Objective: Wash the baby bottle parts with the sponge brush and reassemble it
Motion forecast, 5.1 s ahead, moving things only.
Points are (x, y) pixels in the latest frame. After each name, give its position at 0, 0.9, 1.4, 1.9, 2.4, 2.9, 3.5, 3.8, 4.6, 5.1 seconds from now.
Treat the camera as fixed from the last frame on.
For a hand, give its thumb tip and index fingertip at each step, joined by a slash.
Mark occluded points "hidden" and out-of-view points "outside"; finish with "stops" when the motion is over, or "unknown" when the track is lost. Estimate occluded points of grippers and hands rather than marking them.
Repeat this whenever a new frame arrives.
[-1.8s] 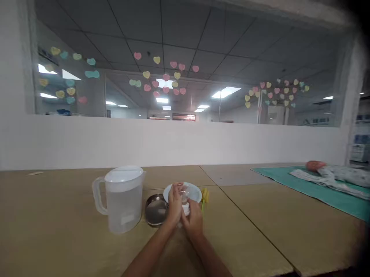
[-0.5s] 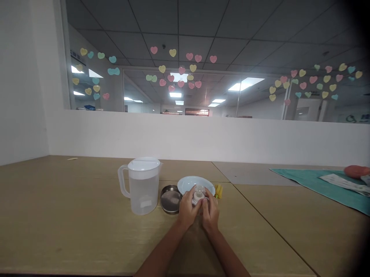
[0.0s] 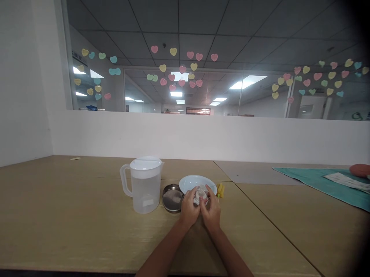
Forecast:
clear dome bottle cap: (202, 192) (202, 192) (201, 193) (201, 192) (204, 192) (209, 193) (217, 194) (214, 188) hidden hidden
left hand: (202, 199)/(199, 187) (202, 199)/(201, 191) (202, 200)/(198, 188) (201, 207)/(197, 186) (204, 208)/(198, 186) stops
right hand: (202, 197)/(206, 186) (203, 197)/(206, 185) (203, 198)/(205, 186) (199, 198)/(204, 186) (202, 195)/(206, 186) (204, 195)/(208, 186) (212, 199)/(222, 190) (211, 190)/(216, 182) (208, 190)/(203, 186) (208, 190)/(200, 194)

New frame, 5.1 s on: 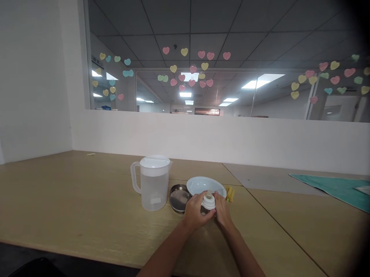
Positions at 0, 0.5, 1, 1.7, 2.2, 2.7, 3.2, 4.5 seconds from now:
white bottle collar ring: (208, 202) (210, 201) (209, 201) (210, 201) (211, 199) (210, 198) (223, 188) (231, 193)
translucent bottle nipple: (209, 195) (210, 194) (210, 194) (212, 195) (213, 194) (212, 192) (228, 185) (232, 193)
right hand: (216, 193)/(208, 196) (205, 199)/(208, 195) (211, 200)/(209, 191) (220, 196)/(221, 187) (218, 199)/(218, 191) (210, 196)/(209, 191) (221, 190)/(226, 186) (225, 192)/(236, 192)

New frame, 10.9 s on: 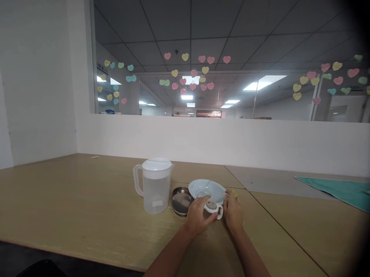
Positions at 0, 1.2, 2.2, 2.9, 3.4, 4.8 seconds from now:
translucent lidded pitcher: (157, 185) (157, 185) (157, 185) (157, 185) (155, 184) (172, 176)
left hand: (217, 215)/(212, 198) (217, 215)/(212, 198) (217, 214)/(212, 198) (183, 199)/(175, 182) (134, 161)/(139, 164) (175, 145)/(172, 155)
right hand: (227, 198)/(224, 190) (226, 201)/(219, 193) (220, 197)/(221, 194) (228, 198)/(223, 201) (219, 197)/(218, 208) (217, 198)/(218, 209)

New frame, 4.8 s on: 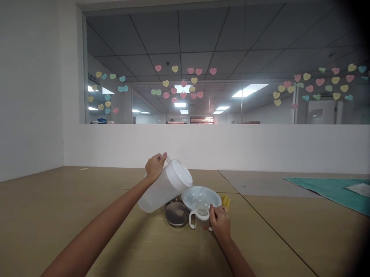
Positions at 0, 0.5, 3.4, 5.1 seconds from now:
translucent lidded pitcher: (165, 186) (168, 196) (146, 200) (146, 200)
left hand: (166, 154)/(163, 164) (188, 167)/(180, 172) unknown
right hand: (210, 206)/(211, 218) (211, 206)/(212, 219) (219, 212)/(220, 208) (227, 206)/(230, 203)

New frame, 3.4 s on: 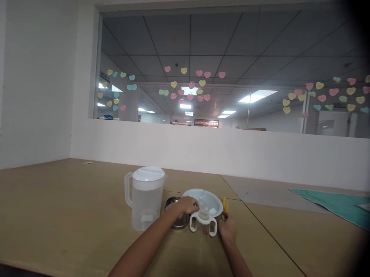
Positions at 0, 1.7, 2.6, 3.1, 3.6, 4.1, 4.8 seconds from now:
translucent bottle nipple: hidden (195, 193) (187, 197) (189, 196) (186, 193) (180, 188) hidden
yellow sponge brush with green handle: (225, 211) (230, 203) (203, 203) (210, 199) (203, 206) (213, 199) (214, 203)
right hand: (219, 216)/(220, 213) (228, 211)/(232, 209) (211, 209)/(211, 211) (217, 206)/(217, 207) (214, 209)/(215, 216) (224, 206)/(225, 208) (226, 210)/(224, 210)

